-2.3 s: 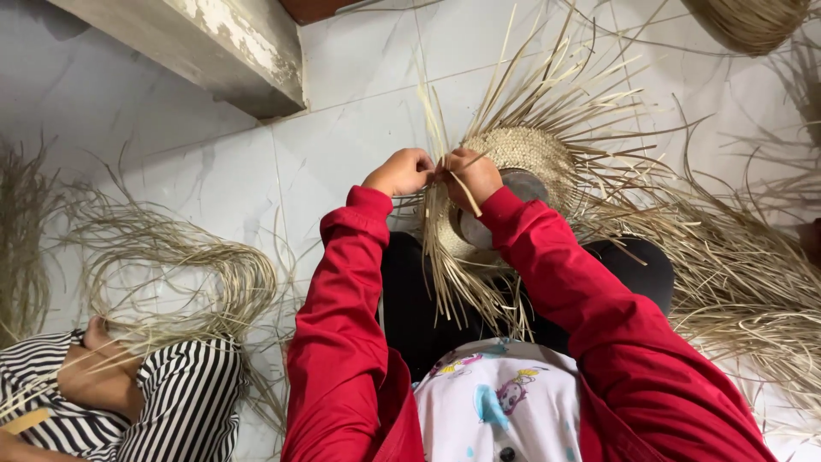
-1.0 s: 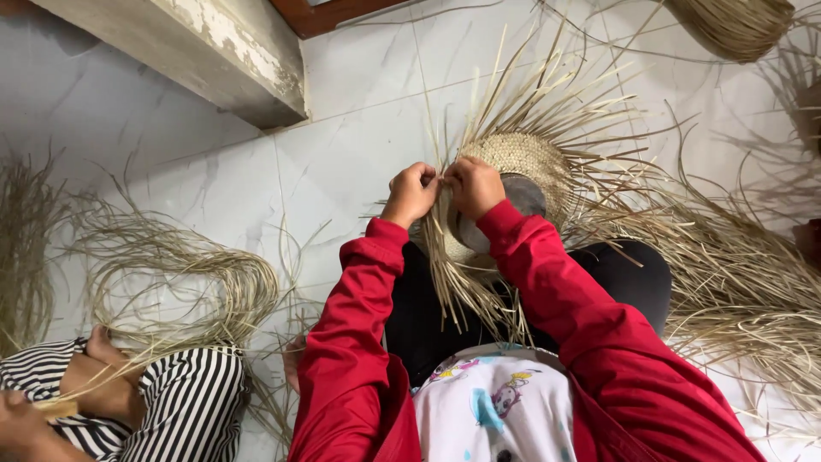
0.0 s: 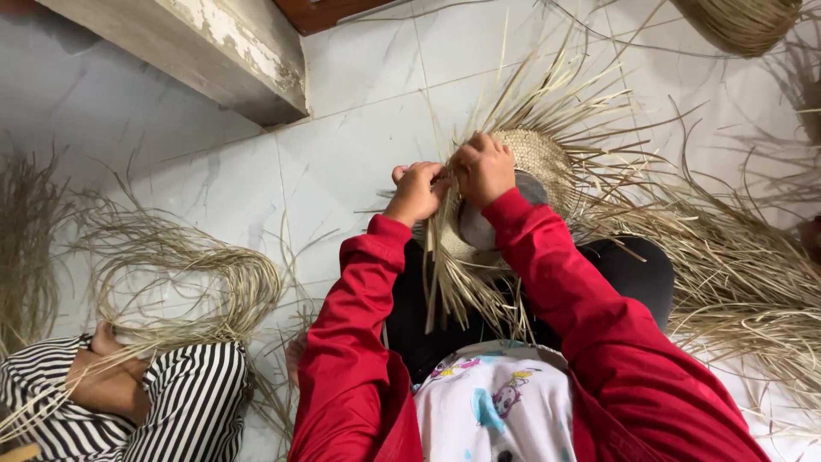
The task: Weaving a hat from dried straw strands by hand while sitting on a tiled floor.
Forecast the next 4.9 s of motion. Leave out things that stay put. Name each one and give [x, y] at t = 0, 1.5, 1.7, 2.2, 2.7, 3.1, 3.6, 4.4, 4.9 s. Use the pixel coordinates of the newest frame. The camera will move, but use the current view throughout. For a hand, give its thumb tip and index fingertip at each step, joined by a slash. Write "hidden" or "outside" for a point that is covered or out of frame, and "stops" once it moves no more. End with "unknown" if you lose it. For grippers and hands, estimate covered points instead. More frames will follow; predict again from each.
left hand: [451, 183]/[447, 185] [433, 178]/[431, 177] [433, 182]/[433, 179] [435, 174]/[432, 179] [432, 175]/[425, 176] [437, 177]/[435, 170] [439, 177]/[442, 175] [449, 176]/[444, 181] [447, 165]/[433, 180]
right hand: [456, 167]/[461, 166] [450, 165]/[452, 163] [438, 168]/[440, 168] [441, 184]/[440, 176] [444, 179]/[449, 180] [445, 170]/[447, 166] [446, 182]/[448, 181] [457, 188]/[462, 186] [416, 284]/[409, 241]

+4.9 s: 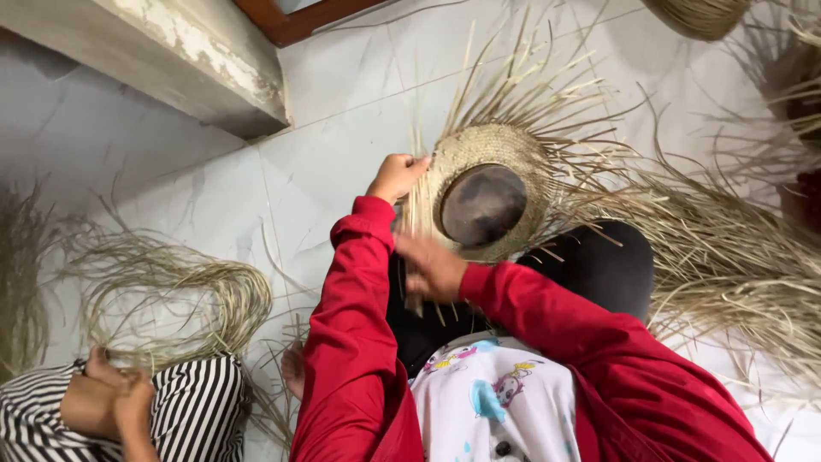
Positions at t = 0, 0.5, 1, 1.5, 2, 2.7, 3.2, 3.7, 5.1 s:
single dried straw strand: hidden hidden hidden hidden hidden [785, 260] [728, 255] [616, 210] [518, 330]
left hand: [429, 163]/[416, 179] [404, 143]/[404, 169] [331, 191]/[351, 189] [343, 187]/[359, 191] [351, 181]/[365, 191] [358, 187]/[372, 195] [339, 277]/[294, 266] [326, 300]/[321, 301] [486, 344]/[455, 349]
right hand: [405, 281]/[396, 240] [679, 240]/[667, 232] [711, 284]/[714, 300] outside [693, 292]/[751, 307] [815, 264]/outside [756, 251]/[799, 226] [626, 205]/[648, 181] [503, 337]/[495, 330]

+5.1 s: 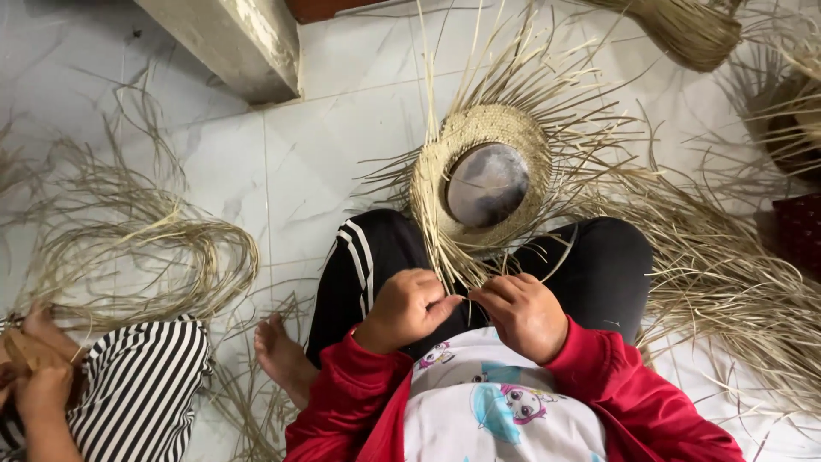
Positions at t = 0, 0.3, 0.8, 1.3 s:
single dried straw strand: [494, 293] [499, 305] [514, 248] [510, 260]
left hand: [464, 303]/[434, 311] [481, 333]/[439, 343] [488, 312]/[494, 310] [492, 321]/[493, 322]
right hand: [480, 299]/[473, 294] [542, 271]/[538, 267] [515, 291]/[494, 276] [499, 308]/[495, 317]

